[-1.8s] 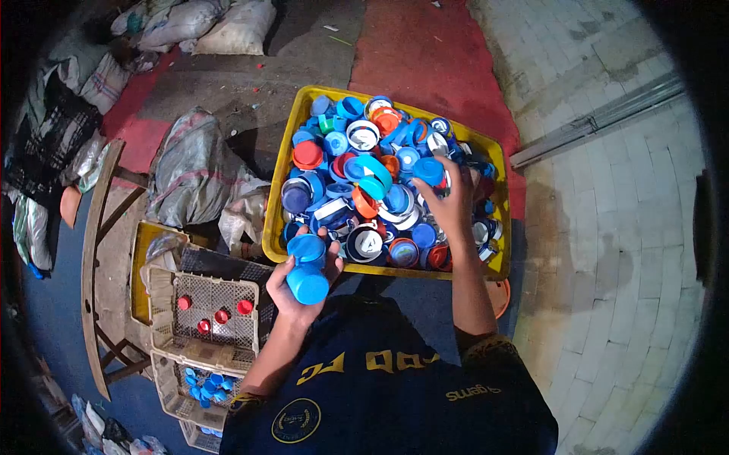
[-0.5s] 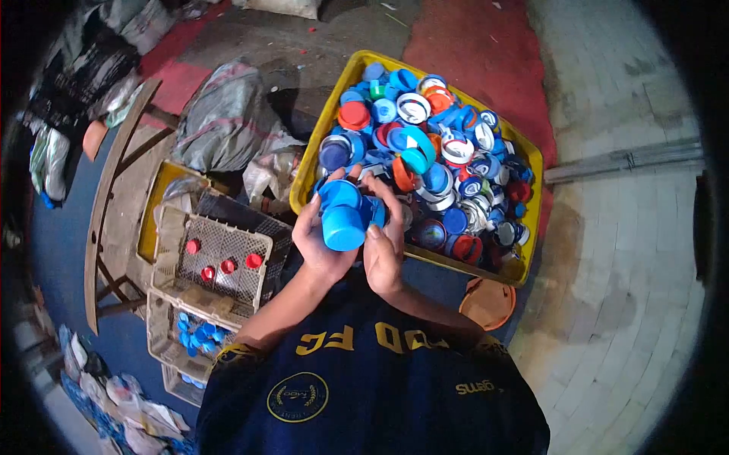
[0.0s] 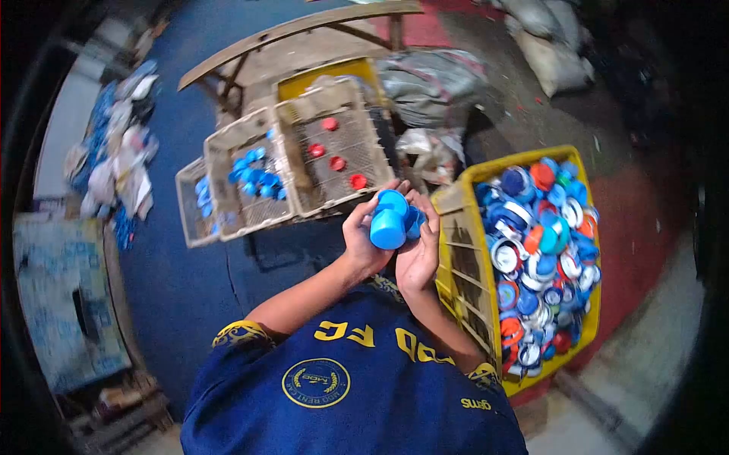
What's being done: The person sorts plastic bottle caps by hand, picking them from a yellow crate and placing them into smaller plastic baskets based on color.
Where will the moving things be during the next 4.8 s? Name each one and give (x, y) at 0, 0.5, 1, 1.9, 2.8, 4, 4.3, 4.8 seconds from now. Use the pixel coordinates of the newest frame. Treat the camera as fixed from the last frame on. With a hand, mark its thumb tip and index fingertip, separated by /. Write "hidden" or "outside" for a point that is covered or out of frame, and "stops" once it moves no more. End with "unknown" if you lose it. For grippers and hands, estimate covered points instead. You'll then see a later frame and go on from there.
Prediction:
bunch of blue caps: (388, 222) (298, 226) (257, 199) (254, 182) (254, 182) (254, 182) (254, 182) hidden
blue round cap: (413, 222) (277, 221) (221, 190) hidden hidden hidden hidden hidden
blue cap with loop: hidden hidden hidden hidden hidden (588, 248) (588, 244) (559, 287)
left hand: (372, 196)/(398, 180) (245, 219)/(260, 204) (206, 184)/(216, 180) (194, 197)/(207, 193) (270, 184)/(279, 189) (490, 255)/(483, 266) (489, 253)/(481, 264) (541, 251)/(542, 259)
right hand: (426, 224)/(424, 196) (273, 211)/(280, 197) (222, 175)/(221, 176) (241, 174)/(245, 180) (340, 254)/(344, 252) (591, 266)/(598, 256) (589, 258)/(595, 255) (552, 297)/(561, 302)

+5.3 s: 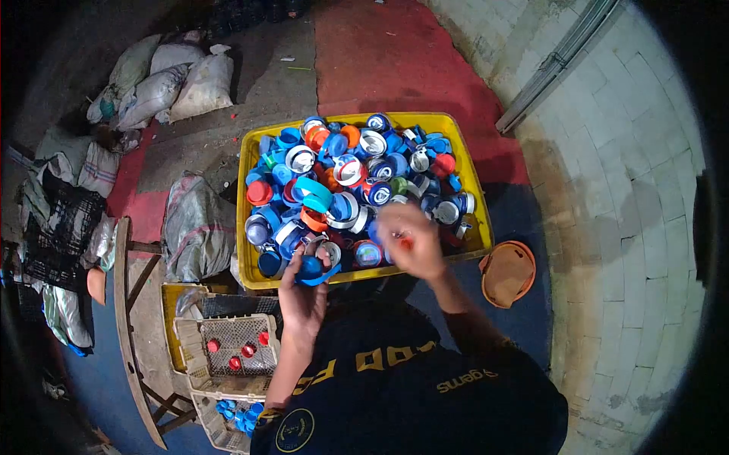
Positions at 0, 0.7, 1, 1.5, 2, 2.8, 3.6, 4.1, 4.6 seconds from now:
blue cap with loop: (312, 270) (303, 284) (310, 283) (325, 261) (355, 235) hidden (340, 257) (335, 269) (327, 268)
blue ringed cap: hidden (398, 142) (416, 162) (414, 197) (393, 211) (391, 218) (325, 276) (321, 290) (314, 289)
dark blue cup-shaped cap: hidden hidden (405, 158) (401, 199) (381, 213) (374, 204) stops
left hand: (296, 258)/(305, 245) (288, 273)/(299, 262) (300, 271)/(309, 262) (345, 251)/(343, 246) (382, 227)/(379, 226) (324, 213)/(327, 207) (299, 256)/(331, 226) (298, 268)/(325, 237) (290, 269)/(317, 236)
right hand: (381, 234)/(381, 227) (387, 151)/(401, 131) (404, 174)/(414, 155) (414, 199)/(408, 186) (396, 212)/(385, 199) (381, 231)/(393, 203) (378, 237)/(374, 214) (440, 190)/(442, 182) (433, 198)/(437, 184)

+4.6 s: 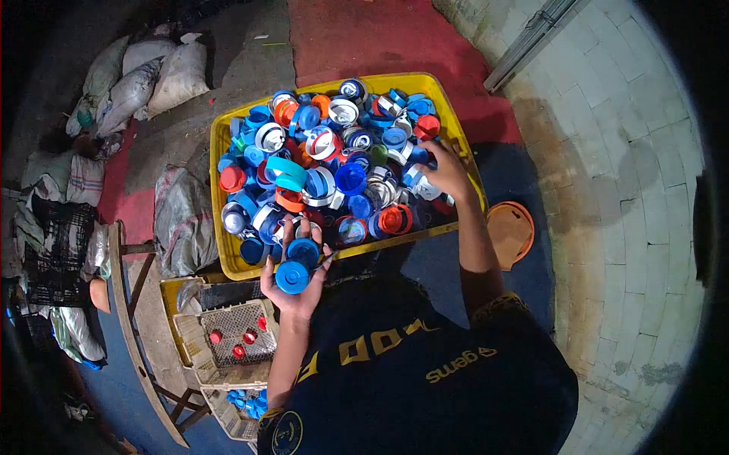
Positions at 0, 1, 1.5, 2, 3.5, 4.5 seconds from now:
blue cap with loop: (303, 254) (310, 250) (299, 245) (300, 249) (297, 261) (272, 253)
blue ringed cap: (292, 278) (300, 276) (292, 272) (295, 273) (294, 284) (276, 275)
blue flat cap: hidden (441, 141) (319, 250) (325, 252) (322, 262) (293, 239)
wide light blue cap: hidden hidden hidden hidden (411, 169) (300, 262)
left hand: (263, 260)/(289, 220) (274, 256)/(297, 217) (262, 249)/(295, 208) (267, 251)/(293, 214) (269, 266)/(290, 228) (248, 263)/(262, 221)
right hand: (418, 165)/(421, 148) (437, 143)/(438, 134) (329, 250)/(312, 223) (388, 147)/(388, 137) (408, 161)/(404, 157) (314, 278)/(300, 250)

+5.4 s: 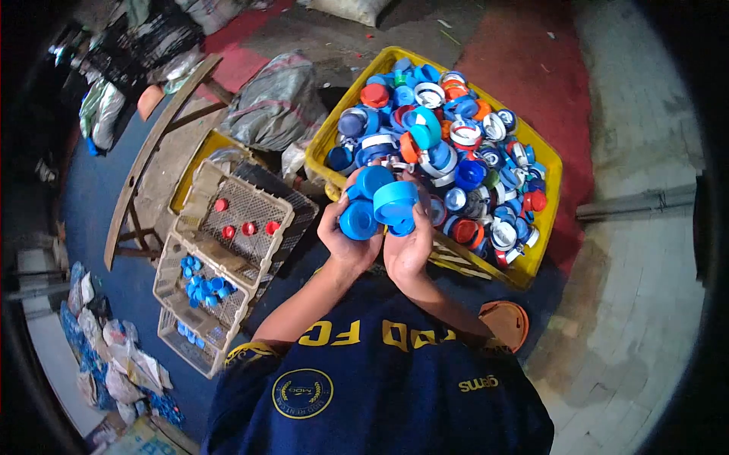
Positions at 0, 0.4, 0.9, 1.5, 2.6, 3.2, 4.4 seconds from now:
blue cap with loop: (357, 193) (298, 256) (212, 321) hidden hidden hidden hidden
blue ringed cap: (359, 221) (307, 277) (222, 336) (188, 347) hidden hidden hidden
blue flat cap: (375, 182) (310, 242) (214, 311) (180, 331) hidden hidden hidden
wide light blue cap: (395, 202) (335, 251) (233, 311) (189, 331) hidden hidden hidden
left hand: (340, 198)/(368, 166) (285, 264)/(299, 226) (203, 330)/(207, 300) (175, 341)/(177, 326) (164, 328)/(173, 314) (178, 333)/(185, 322) (274, 275)/(290, 274)
right hand: (419, 207)/(411, 178) (355, 251)/(341, 230) (241, 306)/(234, 296) (187, 324)/(185, 322) (174, 295)/(185, 291) (281, 319)/(292, 315) (371, 343)/(367, 335)

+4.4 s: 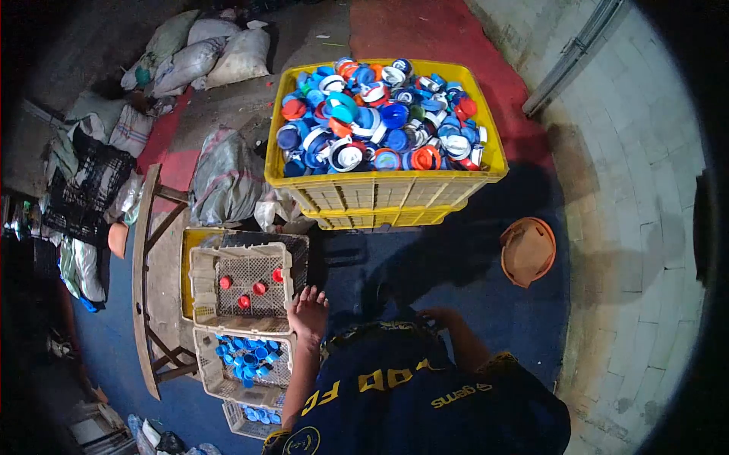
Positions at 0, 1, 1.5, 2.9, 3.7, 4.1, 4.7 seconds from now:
pale blue printed cap: (386, 160) (386, 160) hidden (362, 159) (367, 154) (360, 166) (345, 162)
pale blue printed cap: hidden hidden hidden hidden (369, 146) (358, 160) (341, 156)
left hand: (295, 296)/(308, 288) (353, 142)/(387, 145) (370, 129)/(394, 125) (339, 123)/(365, 114) (340, 122)/(367, 108) (330, 137)/(357, 121) (313, 140)/(337, 120)
right hand: (420, 318)/(413, 315) (465, 161)/(468, 157) (459, 132)/(461, 130) (435, 104)/(436, 96) (410, 118)/(410, 104) (457, 119)/(453, 111) (450, 120)/(456, 114)

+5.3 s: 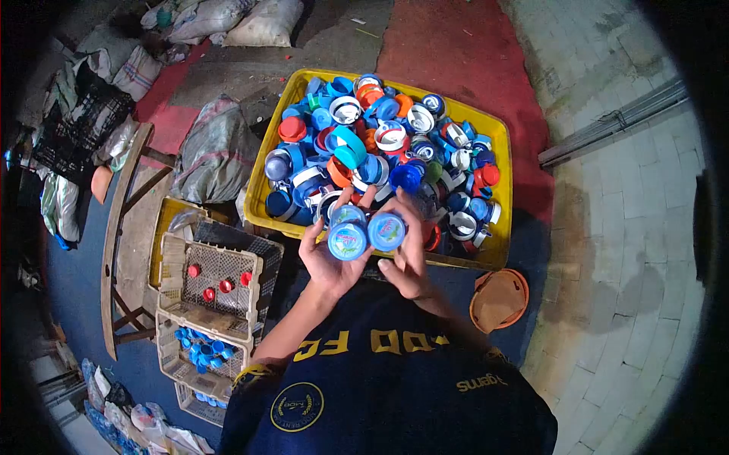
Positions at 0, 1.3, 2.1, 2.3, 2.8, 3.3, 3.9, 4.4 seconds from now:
pale blue printed cap: (347, 241) (261, 430) (220, 442) (209, 431) hidden hidden hidden hidden
pale blue printed cap: (386, 231) (257, 416) (218, 430) (204, 424) hidden hidden hidden hidden
left hand: (316, 217)/(352, 186) (247, 433)/(239, 417) (217, 448)/(211, 438) (205, 440)/(201, 429) (192, 427)/(196, 415) (212, 436)/(216, 428) (182, 411)/(188, 405) (216, 386)/(226, 382)
right hand: (381, 262)/(394, 201) (251, 418)/(241, 404) (211, 431)/(212, 423) (201, 424)/(202, 419) (191, 413)/(194, 411) (256, 398)/(262, 393) (282, 420)/(284, 413) (319, 414)/(327, 402)

